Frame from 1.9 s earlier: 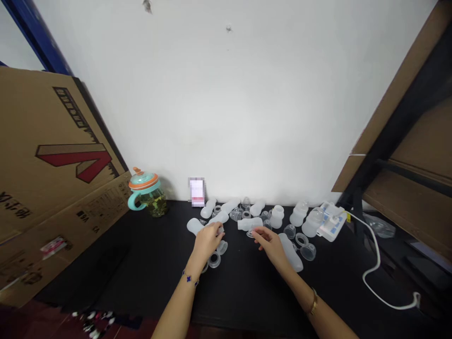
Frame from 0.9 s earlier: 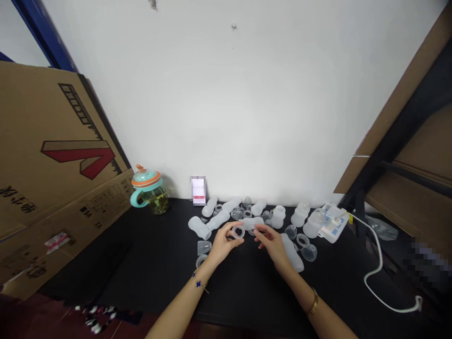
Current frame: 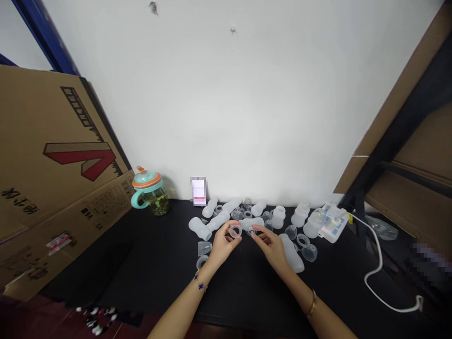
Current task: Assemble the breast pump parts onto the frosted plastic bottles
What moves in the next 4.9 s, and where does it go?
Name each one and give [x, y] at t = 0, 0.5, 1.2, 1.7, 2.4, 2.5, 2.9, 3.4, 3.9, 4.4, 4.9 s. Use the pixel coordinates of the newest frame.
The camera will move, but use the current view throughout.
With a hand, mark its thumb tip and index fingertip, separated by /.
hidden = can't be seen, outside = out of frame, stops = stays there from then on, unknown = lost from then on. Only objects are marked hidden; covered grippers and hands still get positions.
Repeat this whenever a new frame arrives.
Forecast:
translucent screw collar ring: [235, 231] [240, 229] [241, 232] [242, 232] [246, 239] stops
clear silicone nipple: [252, 232] [255, 230] [254, 232] [250, 241] stops
left hand: [242, 237]/[240, 225] [238, 227]/[244, 226] [244, 238]/[243, 225] [246, 240]/[243, 225] [250, 247]/[250, 232] stops
right hand: [253, 234]/[252, 227] [259, 227]/[256, 230] [257, 231]/[255, 231] [248, 243]/[249, 235] [249, 246]/[246, 235] [248, 247]/[246, 236] [250, 244]/[245, 235] [256, 231]/[247, 233] [255, 231]/[247, 234] [253, 235]/[247, 234] [251, 238]/[247, 233]

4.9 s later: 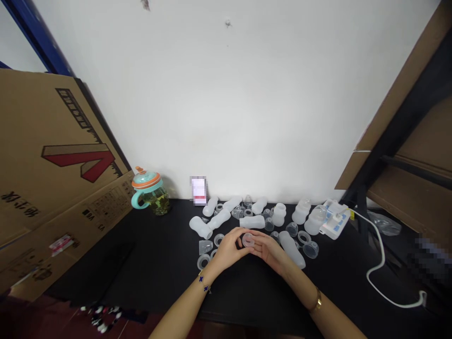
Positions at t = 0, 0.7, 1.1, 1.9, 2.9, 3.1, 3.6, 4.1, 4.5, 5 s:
left hand: [251, 247]/[252, 232] [248, 240]/[252, 236] [248, 239]/[253, 238] [248, 238]/[252, 237] [247, 235]/[249, 235] [244, 232]/[245, 231] [245, 231]/[246, 233] [247, 235]/[243, 222] [249, 239]/[247, 230] [245, 239]/[245, 233]

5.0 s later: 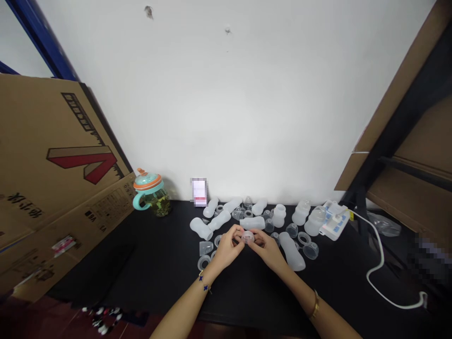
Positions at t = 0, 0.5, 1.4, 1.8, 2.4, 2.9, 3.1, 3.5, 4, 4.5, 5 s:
right hand: [248, 241]/[247, 234] [251, 242]/[250, 243] [251, 243]/[251, 245] [251, 243]/[251, 246] [250, 243]/[251, 247] stops

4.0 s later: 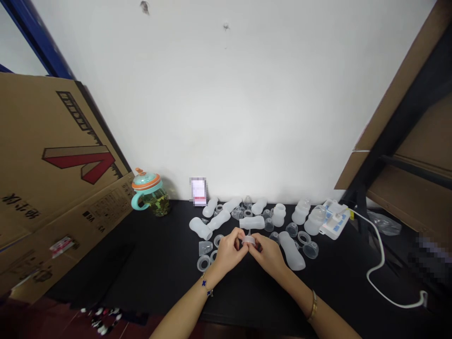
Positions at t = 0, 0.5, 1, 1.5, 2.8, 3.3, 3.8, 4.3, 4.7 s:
left hand: [245, 243]/[244, 239] [245, 243]/[244, 240] [244, 243]/[245, 240] [245, 244]/[245, 241] [249, 240]/[243, 235] [249, 242]/[245, 236] [247, 242]/[245, 238] [245, 239]/[247, 233] [247, 235]/[248, 229]
right hand: [250, 243]/[252, 248] [251, 243]/[252, 248] [250, 243]/[253, 248] [251, 243]/[253, 249] [250, 240]/[251, 243] [250, 240]/[252, 245] [250, 241]/[252, 247] [250, 237]/[249, 235] [251, 239]/[248, 233]

